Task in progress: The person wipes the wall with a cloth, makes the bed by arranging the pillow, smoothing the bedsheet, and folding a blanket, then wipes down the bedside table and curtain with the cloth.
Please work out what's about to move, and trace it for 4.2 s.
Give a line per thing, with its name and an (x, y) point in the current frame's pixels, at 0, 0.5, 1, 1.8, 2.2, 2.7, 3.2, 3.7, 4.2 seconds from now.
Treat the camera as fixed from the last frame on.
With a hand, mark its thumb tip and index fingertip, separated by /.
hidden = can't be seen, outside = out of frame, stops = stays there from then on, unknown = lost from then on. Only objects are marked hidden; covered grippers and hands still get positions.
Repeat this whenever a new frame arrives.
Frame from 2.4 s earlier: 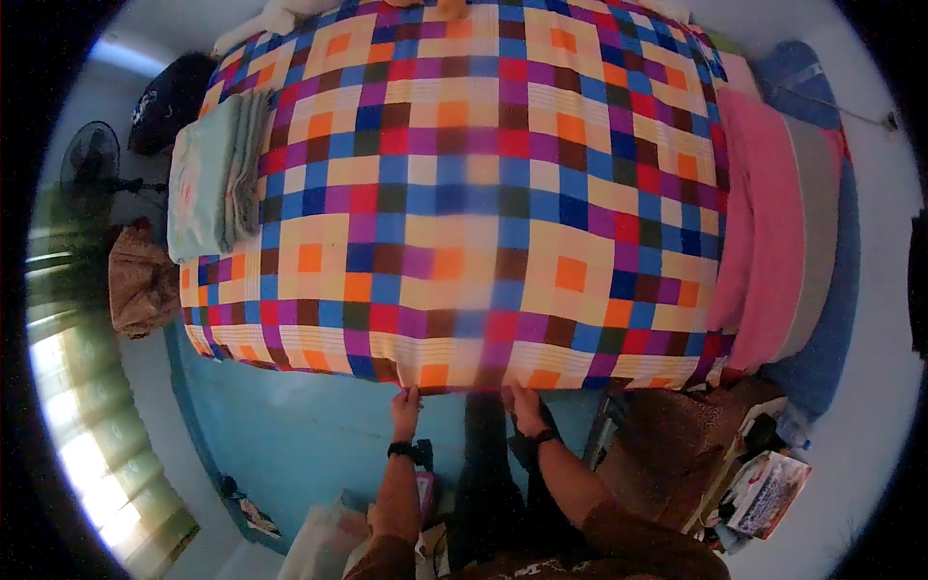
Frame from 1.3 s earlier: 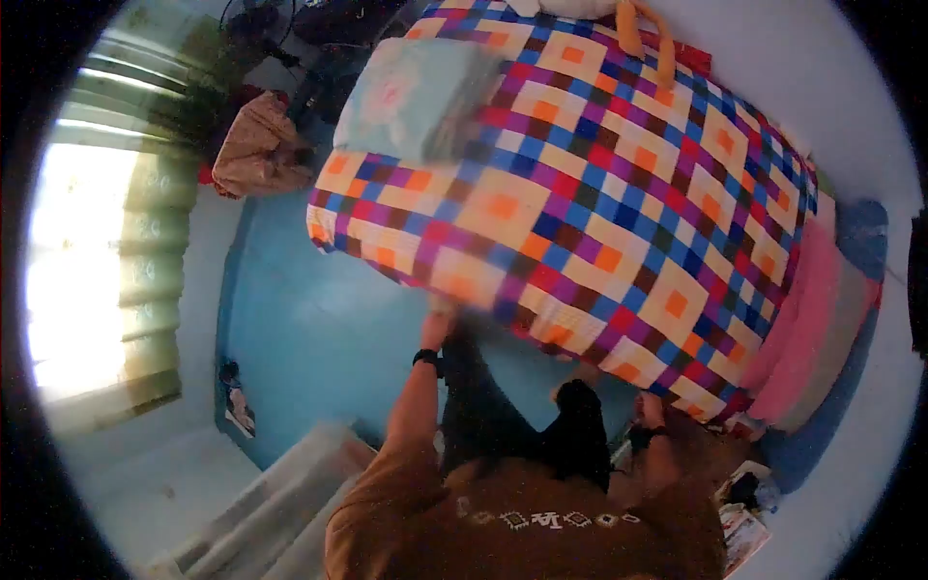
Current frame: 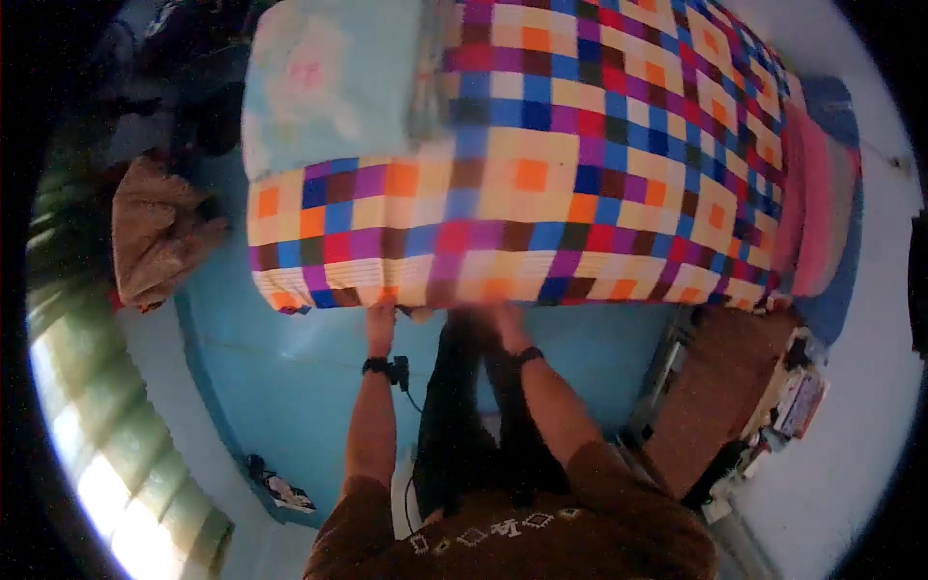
light blue floral blanket: (341, 80) (341, 80) (341, 80) (341, 80) (341, 80) (340, 56) (305, 37) (300, 200) (313, 196)
left hand: (389, 297)/(394, 311) (263, 276)/(257, 275) (247, 268)/(248, 274) (239, 280)/(241, 276) (235, 200)/(242, 187) (261, 118)/(282, 95) (158, 81)/(186, 36) (149, 296)/(175, 270) (243, 304)/(275, 270)
right hand: (490, 296)/(489, 296) (407, 314)/(402, 323) (278, 294)/(276, 297) (293, 309)/(298, 316) (275, 305)/(279, 305) (256, 237)/(270, 230) (189, 156)/(220, 138) (284, 274)/(284, 254) (270, 263)/(284, 260)

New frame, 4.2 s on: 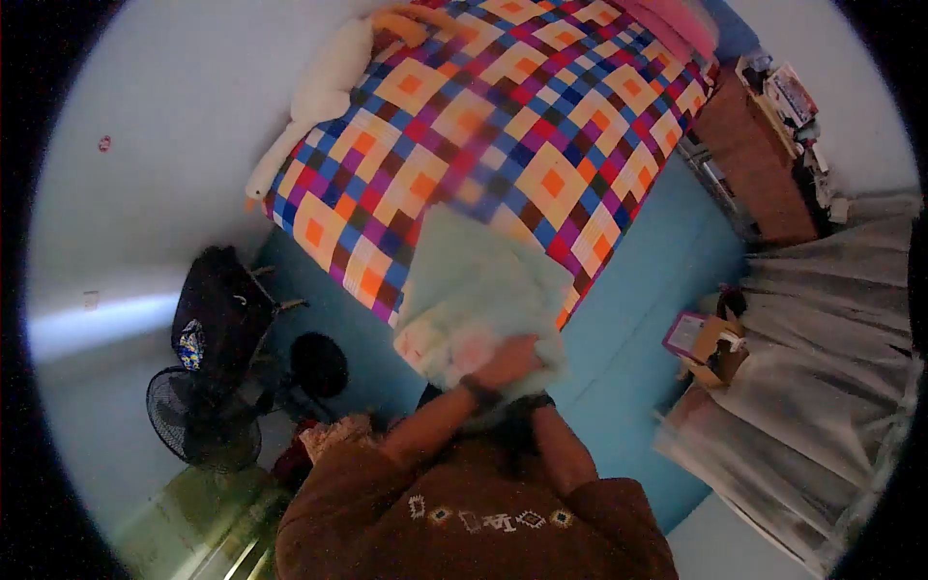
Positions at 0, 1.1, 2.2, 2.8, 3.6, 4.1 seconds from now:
light blue floral blanket: (481, 307) (479, 349) (588, 243) (508, 162) stops
left hand: (537, 362)/(533, 332) (436, 484)/(419, 493) (408, 387)/(381, 353) (467, 335)/(463, 328) (543, 293)/(547, 292) (609, 254)/(608, 256)
right hand: (503, 359)/(503, 353) (580, 308)/(570, 282) (752, 120)/(744, 118) (676, 153)/(678, 157) (619, 121)/(613, 115) (539, 83)/(523, 69)

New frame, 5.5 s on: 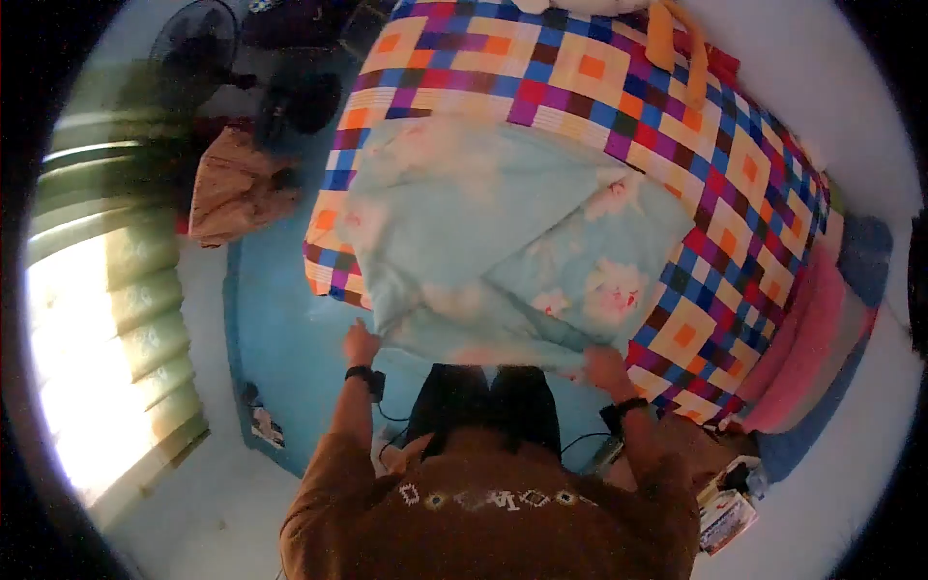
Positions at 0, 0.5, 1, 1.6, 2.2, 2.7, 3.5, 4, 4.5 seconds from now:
light blue floral blanket: (500, 244) (515, 231) (515, 229) (521, 233) (511, 234) (522, 235) (520, 242) (434, 413) (399, 480)
left hand: (374, 335)/(364, 324) (416, 282)/(407, 265) (347, 282)/(341, 271) (409, 300)/(387, 283) (330, 280)/(325, 273) (340, 294)/(335, 288) (304, 303)/(305, 291) (205, 403)/(209, 393) (193, 417)/(192, 406)
right hand: (584, 366)/(589, 355) (635, 287)/(638, 271) (650, 240)/(654, 229) (649, 298)/(650, 274) (644, 314)/(643, 302) (662, 263)/(663, 253) (667, 363)/(677, 349) (624, 551)/(635, 548) outside

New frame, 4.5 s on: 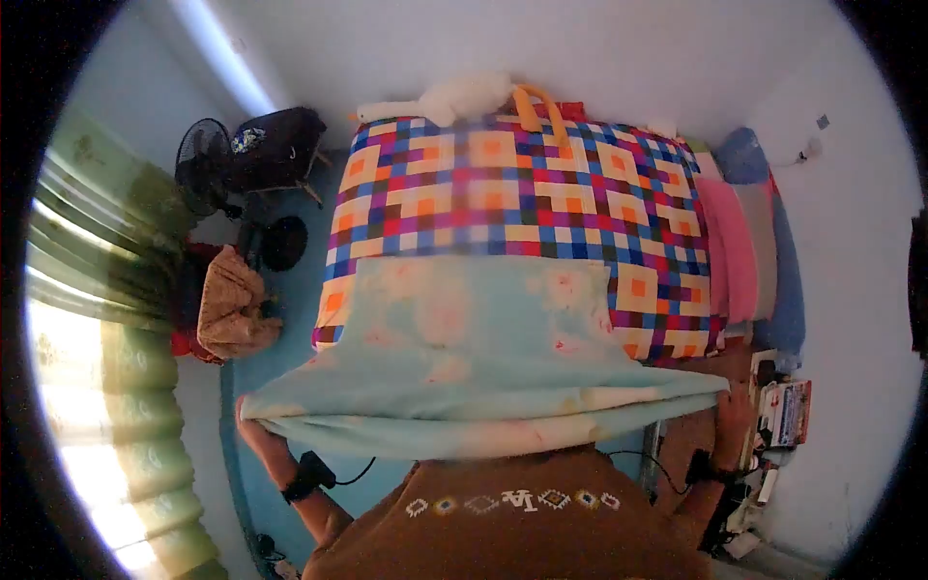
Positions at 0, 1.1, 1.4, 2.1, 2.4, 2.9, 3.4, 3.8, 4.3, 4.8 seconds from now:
light blue floral blanket: (478, 360) (504, 221) (494, 300) (496, 265) (511, 234) (508, 229) (496, 255) (506, 223) (569, 227) (566, 239)
left hand: (245, 402)/(246, 390) (262, 263)/(266, 257) (335, 379)/(337, 373) (337, 302)/(338, 294) (352, 225)/(353, 220) (399, 220)/(392, 216) (388, 303)/(380, 292) (404, 228)/(399, 225) (621, 262)/(623, 245) (608, 284)/(607, 268)
right hand: (729, 394)/(731, 387) (755, 304)/(756, 298) (666, 398)/(667, 387) (676, 336)/(676, 322) (663, 252)/(663, 238) (619, 232)/(620, 221) (600, 354)/(603, 345) (604, 410)/(607, 401) (625, 430)/(628, 419) (645, 332)/(642, 325)

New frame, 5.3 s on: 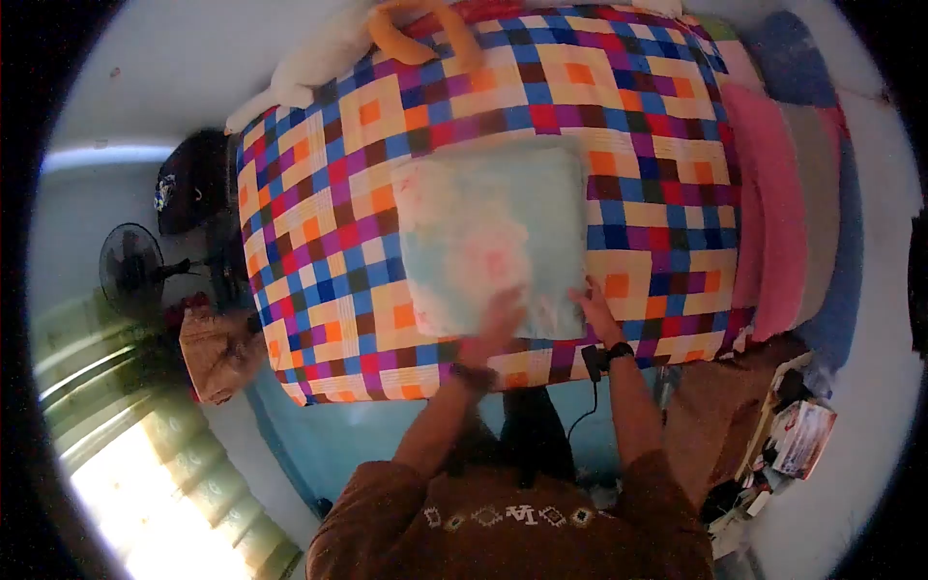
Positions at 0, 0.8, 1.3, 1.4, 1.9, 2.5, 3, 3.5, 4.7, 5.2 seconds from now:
light blue floral blanket: (493, 239) (496, 240) (484, 311) (485, 310) (434, 319) (280, 341) (308, 333) stops
left hand: (525, 314)/(521, 298) (432, 288)/(426, 280) (414, 363)/(406, 352) (414, 349)/(396, 335) (362, 349)/(354, 331) (245, 361)/(238, 355) (299, 403)/(311, 398) (357, 396)/(365, 396) (364, 398)/(370, 397) (285, 391)/(289, 391)
right hand: (573, 289)/(585, 273) (572, 276)/(576, 268) (551, 362)/(547, 355) (551, 336)/(552, 328) (484, 345)/(487, 327) (299, 352)/(307, 339) (321, 359)/(336, 355) (421, 386)/(426, 388) (424, 391)/(424, 399) (422, 387)/(423, 389)

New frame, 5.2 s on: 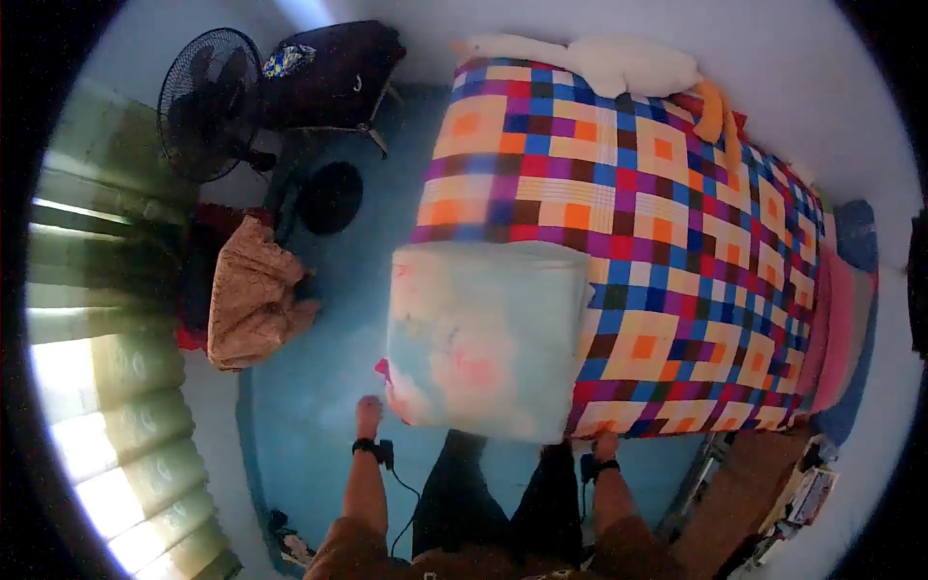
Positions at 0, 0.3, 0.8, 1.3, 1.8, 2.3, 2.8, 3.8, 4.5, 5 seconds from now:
left hand: (379, 397)/(384, 397) (398, 367)/(397, 362) (390, 383)/(387, 378) (387, 382)/(392, 380) (423, 217)/(422, 222) (410, 214)/(414, 212) (436, 159)/(431, 161) (429, 288)/(446, 272) (464, 426)/(490, 420) (570, 454)/(571, 446)
right hand: (599, 425)/(595, 428) (515, 446)/(507, 444) (438, 425)/(444, 417) (438, 424)/(436, 426) (503, 354)/(526, 346) (438, 195)/(455, 184) (456, 191)/(473, 182) (443, 362)/(469, 354) (413, 546)/(416, 540) (497, 553)/(495, 547)

